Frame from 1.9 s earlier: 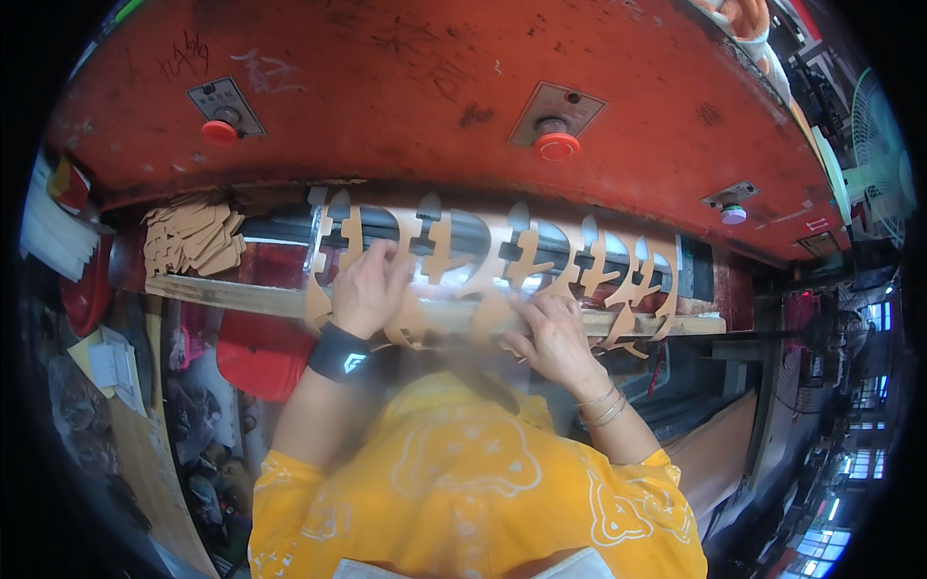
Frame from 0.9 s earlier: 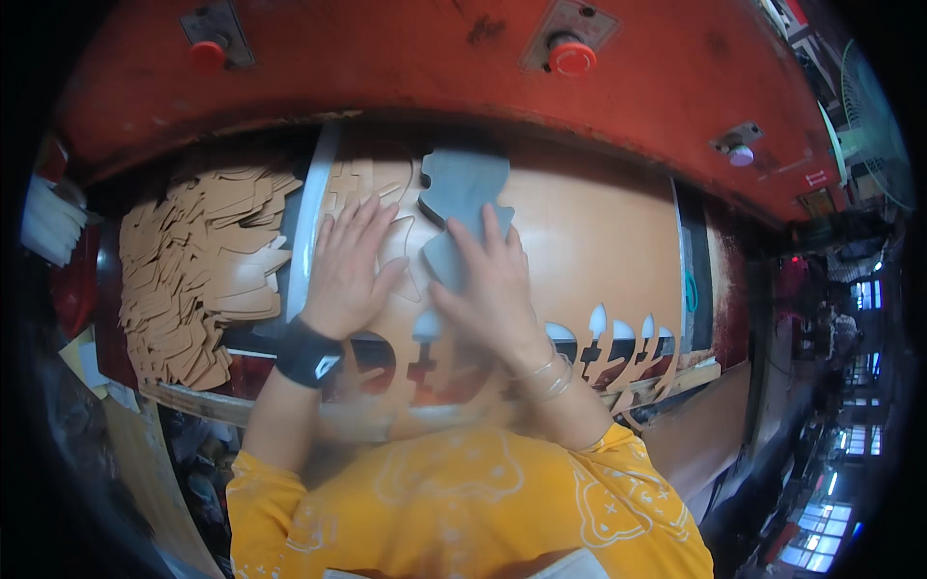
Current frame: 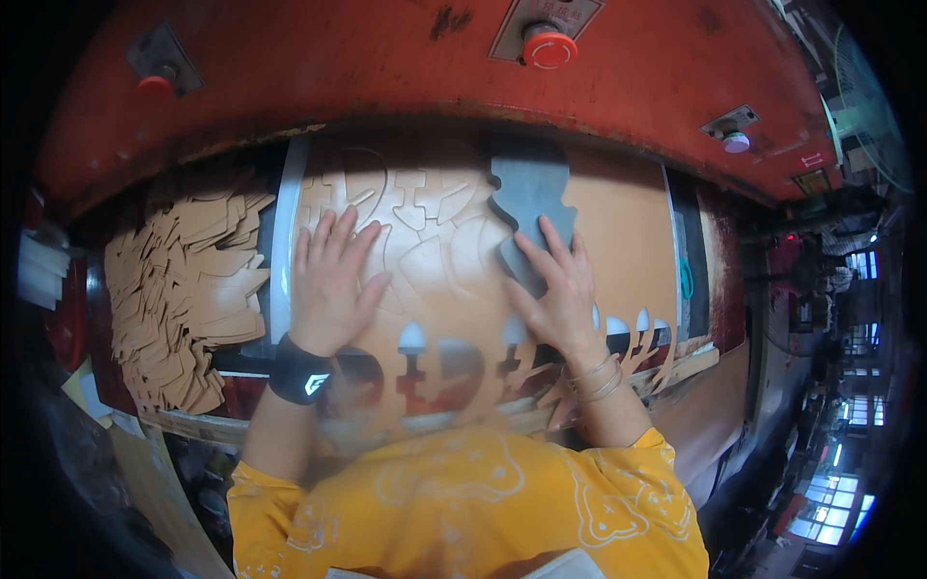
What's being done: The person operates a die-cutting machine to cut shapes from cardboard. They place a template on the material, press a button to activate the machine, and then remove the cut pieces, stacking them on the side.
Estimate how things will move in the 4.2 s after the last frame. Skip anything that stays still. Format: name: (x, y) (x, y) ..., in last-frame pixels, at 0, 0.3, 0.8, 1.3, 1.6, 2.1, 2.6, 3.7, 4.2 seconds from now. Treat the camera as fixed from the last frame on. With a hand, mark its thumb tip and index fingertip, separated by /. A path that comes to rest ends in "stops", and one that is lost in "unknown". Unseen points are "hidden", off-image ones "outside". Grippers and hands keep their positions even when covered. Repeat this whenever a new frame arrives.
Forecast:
gray cutting die template: (530, 203) (536, 260) hidden hidden hidden (525, 197) (605, 206) (602, 282) hidden
left hand: (378, 274)/(373, 226) (430, 396)/(429, 394) (443, 385)/(433, 384) (436, 388)/(424, 390) (438, 389)/(425, 393) (461, 251)/(459, 213) (454, 250)/(461, 209) (457, 393)/(449, 393) (454, 391)/(442, 394)
right hand: (515, 285)/(520, 241) (702, 213)/(749, 207) (653, 331)/(682, 304) (546, 410)/(550, 380) (553, 416)/(553, 387) (496, 278)/(521, 221) (589, 277)/(604, 240) (756, 216)/(793, 222) (579, 401)/(585, 381)

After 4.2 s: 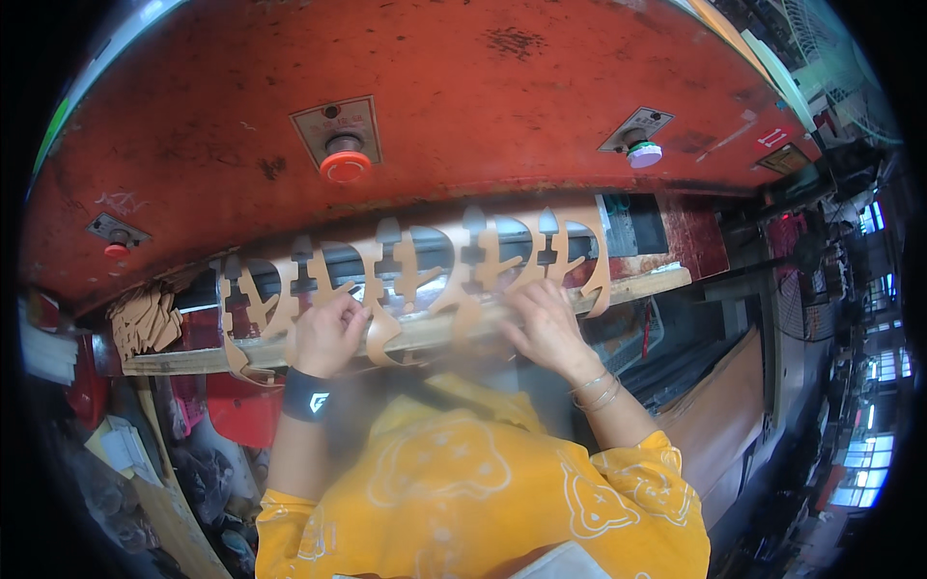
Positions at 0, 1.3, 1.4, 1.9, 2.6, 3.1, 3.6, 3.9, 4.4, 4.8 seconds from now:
gray cutting die template: hidden (559, 156) (561, 161) (552, 182) (552, 182) (552, 182) (552, 182) (547, 161) (652, 189) (660, 224)
left hand: (365, 310)/(356, 316) (398, 217)/(401, 172) (398, 217)/(401, 172) (349, 270)/(354, 261) (372, 313)/(366, 314) (374, 309)/(366, 311) (378, 326)/(369, 325) (266, 281)/(268, 276) (222, 315)/(213, 297) (203, 271)/(205, 267)
right hand: (507, 324)/(508, 299) (549, 181)/(555, 149) (547, 185)/(556, 153) (582, 157)/(598, 136) (615, 212)/(628, 195) (546, 310)/(554, 289) (572, 243)/(572, 232) (536, 198)/(553, 158) (652, 215)/(660, 201) (605, 263)/(610, 270)

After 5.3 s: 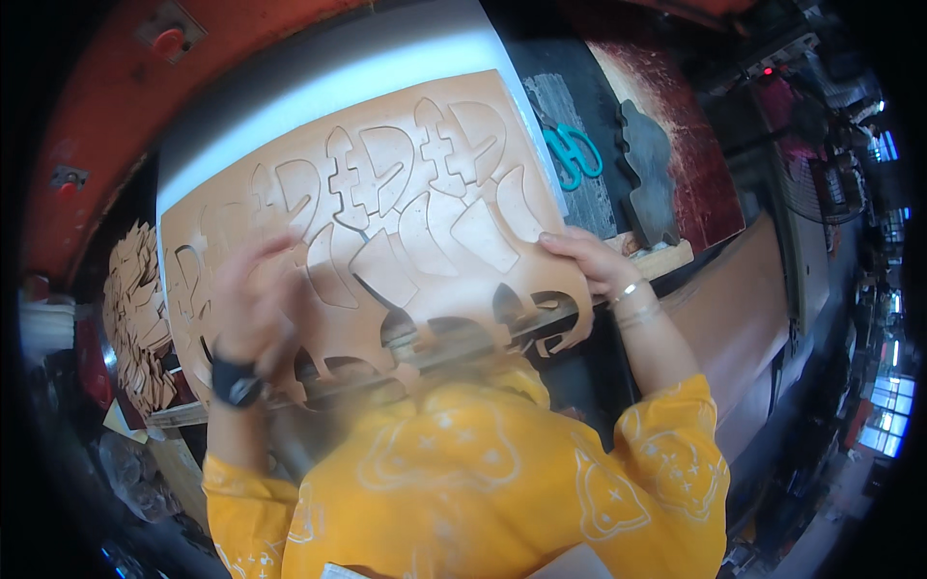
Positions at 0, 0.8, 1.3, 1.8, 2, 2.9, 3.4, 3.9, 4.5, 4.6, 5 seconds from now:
large tan cardboard sheet: (380, 239) (374, 270) (383, 248) (360, 247) (349, 271) (323, 252) (286, 295) (309, 256) (325, 247) (322, 241) (322, 271)
bunch of tan cut pieces: hidden (472, 122) (403, 59) (360, 76) (341, 84) (294, 85) (335, 106) (297, 85) (298, 89) (249, 82) (228, 136)
left hand: (278, 274)/(281, 246) (435, 81)/(459, 80) (345, 46)/(380, 29) outside (363, 167)/(391, 153) (232, 68)/(265, 51) (302, 112)/(347, 105) (256, 67)/(292, 58) (237, 87)/(265, 70) (193, 81)/(216, 59) (240, 183)/(262, 164)
right hand: (549, 240)/(529, 251) (552, 242)/(550, 247) (456, 114)/(490, 94) (534, 153)/(535, 149) (532, 151)/(534, 146) (512, 131)/(529, 115) (367, 139)/(390, 116) (419, 161)/(426, 141) (412, 142)/(412, 138) (443, 153)/(441, 150) (456, 168)/(459, 163)

